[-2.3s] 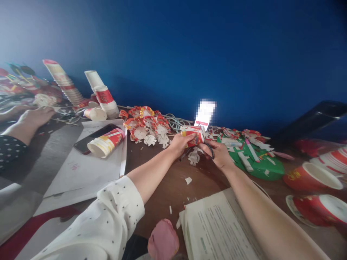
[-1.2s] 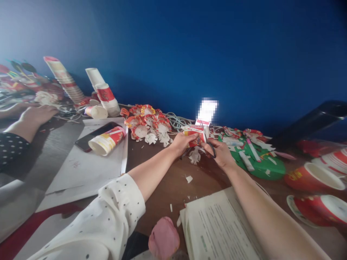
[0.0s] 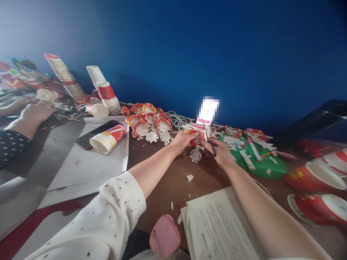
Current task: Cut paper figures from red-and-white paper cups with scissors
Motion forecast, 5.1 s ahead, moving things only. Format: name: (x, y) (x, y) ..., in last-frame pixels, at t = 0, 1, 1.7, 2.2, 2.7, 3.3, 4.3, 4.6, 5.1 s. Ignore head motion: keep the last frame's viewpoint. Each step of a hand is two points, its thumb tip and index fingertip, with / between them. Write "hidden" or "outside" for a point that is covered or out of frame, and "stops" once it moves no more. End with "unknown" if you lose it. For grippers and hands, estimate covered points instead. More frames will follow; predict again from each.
red-and-white paper cup wall piece: (195, 131) (189, 134) (190, 134) (189, 133) (187, 132) (202, 139) (200, 146) (201, 146) (198, 144)
black-handled scissors: (208, 141) (226, 134) (220, 146) (223, 148) (228, 151) stops
paper cup offcut: hidden (229, 127) (219, 129) stops
white cut-out paper figure: (196, 155) (196, 155) (196, 155) (196, 155) (198, 157) (209, 160) stops
left hand: (203, 133)/(200, 134) (192, 129)/(192, 130) (192, 131)/(192, 130) (191, 131)/(188, 129) (187, 129)/(186, 129) (202, 135)/(195, 136) (200, 135)/(198, 137) (201, 137)/(198, 139) (198, 135)/(195, 140)
right hand: (201, 142)/(205, 148) (222, 140)/(225, 138) (226, 154)/(225, 150) (205, 149)/(202, 145) (188, 157)/(193, 157) (205, 135)/(206, 137) (204, 138)/(203, 142) (206, 138)/(206, 140) (206, 138)/(208, 135)

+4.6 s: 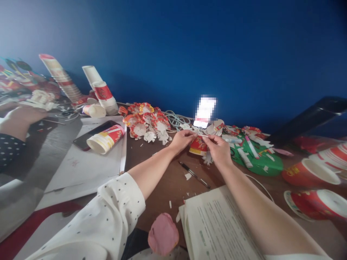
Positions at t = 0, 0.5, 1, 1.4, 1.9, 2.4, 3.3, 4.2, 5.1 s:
red-and-white paper cup wall piece: (198, 144) (196, 143) (201, 139) (197, 137) (198, 136) (197, 135) (198, 133) (200, 134) (186, 127)
left hand: (198, 136)/(196, 138) (196, 134)/(193, 139) (197, 129)/(196, 133) (192, 133)/(191, 135) (194, 135)/(192, 139) (199, 136)/(194, 139) (197, 134)/(194, 137) (202, 137)/(199, 136) (191, 132)/(189, 132)
right hand: (203, 136)/(203, 138) (204, 136)/(205, 134) (203, 139)/(199, 135) (194, 140)/(195, 141) (198, 139)/(199, 144) (198, 140)/(199, 143) (198, 139)/(199, 140) (202, 137)/(203, 139) (205, 150)/(204, 155)

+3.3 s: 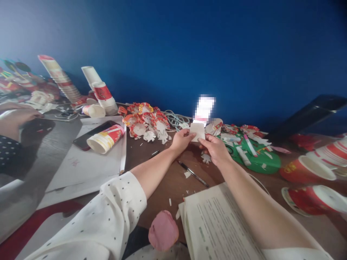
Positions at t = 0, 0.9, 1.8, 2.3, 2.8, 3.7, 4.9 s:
red-and-white paper cup wall piece: (197, 132) (198, 133) (185, 126) (186, 126) (184, 125) (183, 124) (187, 127)
black-handled scissors: (226, 148) hidden hidden (216, 144) (224, 134) (196, 137) (217, 145)
left hand: (196, 133)/(193, 136) (200, 136)/(198, 135) (190, 131)/(188, 131) (191, 131)/(188, 132) (189, 128)/(186, 131) (189, 127)/(188, 127) (192, 130)/(190, 130)
right hand: (197, 138)/(198, 138) (200, 136)/(202, 138) (204, 149)/(203, 153) (227, 148)/(224, 144) (228, 142)/(226, 132) (191, 141)/(194, 138) (222, 144)/(221, 146)

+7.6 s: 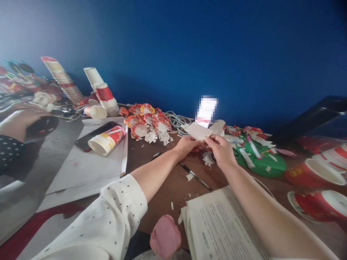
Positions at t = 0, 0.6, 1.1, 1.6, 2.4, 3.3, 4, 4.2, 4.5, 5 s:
right hand: (205, 136)/(206, 138) (206, 137)/(208, 141) (205, 138)/(207, 141) (206, 136)/(208, 141) (206, 138)/(208, 141) (212, 135)/(208, 140) (204, 138)/(205, 141) (204, 139)/(206, 143) (209, 136)/(208, 144) (206, 138)/(207, 141)

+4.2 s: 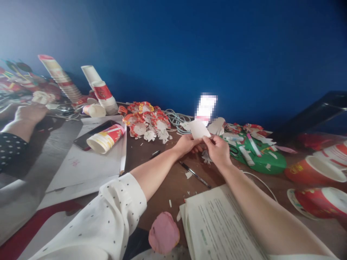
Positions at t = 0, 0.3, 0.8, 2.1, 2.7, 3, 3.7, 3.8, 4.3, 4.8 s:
red-and-white paper cup wall piece: (198, 129) (202, 129) (202, 131) (201, 131) (201, 129) (201, 129) (202, 129) (201, 129) (201, 134) (209, 136)
left hand: (204, 138)/(202, 144) (203, 138)/(204, 142) (206, 138)/(204, 141) (203, 138)/(199, 139) (199, 135)/(197, 137) (203, 137)/(200, 139) (201, 135)/(198, 141) (200, 135)/(198, 140) (199, 133)/(197, 133) (199, 138)/(205, 138)
right hand: (203, 136)/(205, 141) (209, 133)/(207, 142) (205, 136)/(207, 138) (205, 135)/(205, 142) (209, 132)/(203, 142) (204, 136)/(204, 141) (208, 134)/(206, 142) (209, 134)/(206, 141) (203, 137)/(203, 140) (217, 136)/(213, 131)

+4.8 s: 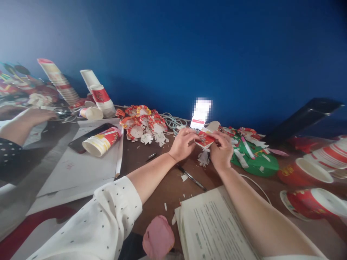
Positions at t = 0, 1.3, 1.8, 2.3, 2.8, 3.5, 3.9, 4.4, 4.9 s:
red-and-white paper cup wall piece: (204, 139) (197, 136) (199, 133) (195, 133) (195, 133) (192, 131) (192, 131) (191, 130) (189, 127)
black pen: (191, 178) (191, 178) (191, 178) (191, 178) (191, 178) (191, 178) (191, 178) (184, 169) (179, 181)
left hand: (195, 141)/(200, 141) (193, 140)/(191, 142) (193, 137)/(191, 142) (189, 138)/(188, 140) (189, 139)/(188, 141) (187, 137)/(186, 140) (188, 136)/(186, 139) (187, 136)/(186, 138) (186, 133)/(185, 135)
right hand: (211, 139)/(208, 134) (200, 139)/(200, 146) (201, 140)/(203, 148) (218, 130)/(217, 127) (237, 135)/(236, 135) (225, 146)/(226, 147) (205, 161)/(205, 163) (194, 174)/(193, 173) (195, 161)/(197, 161)

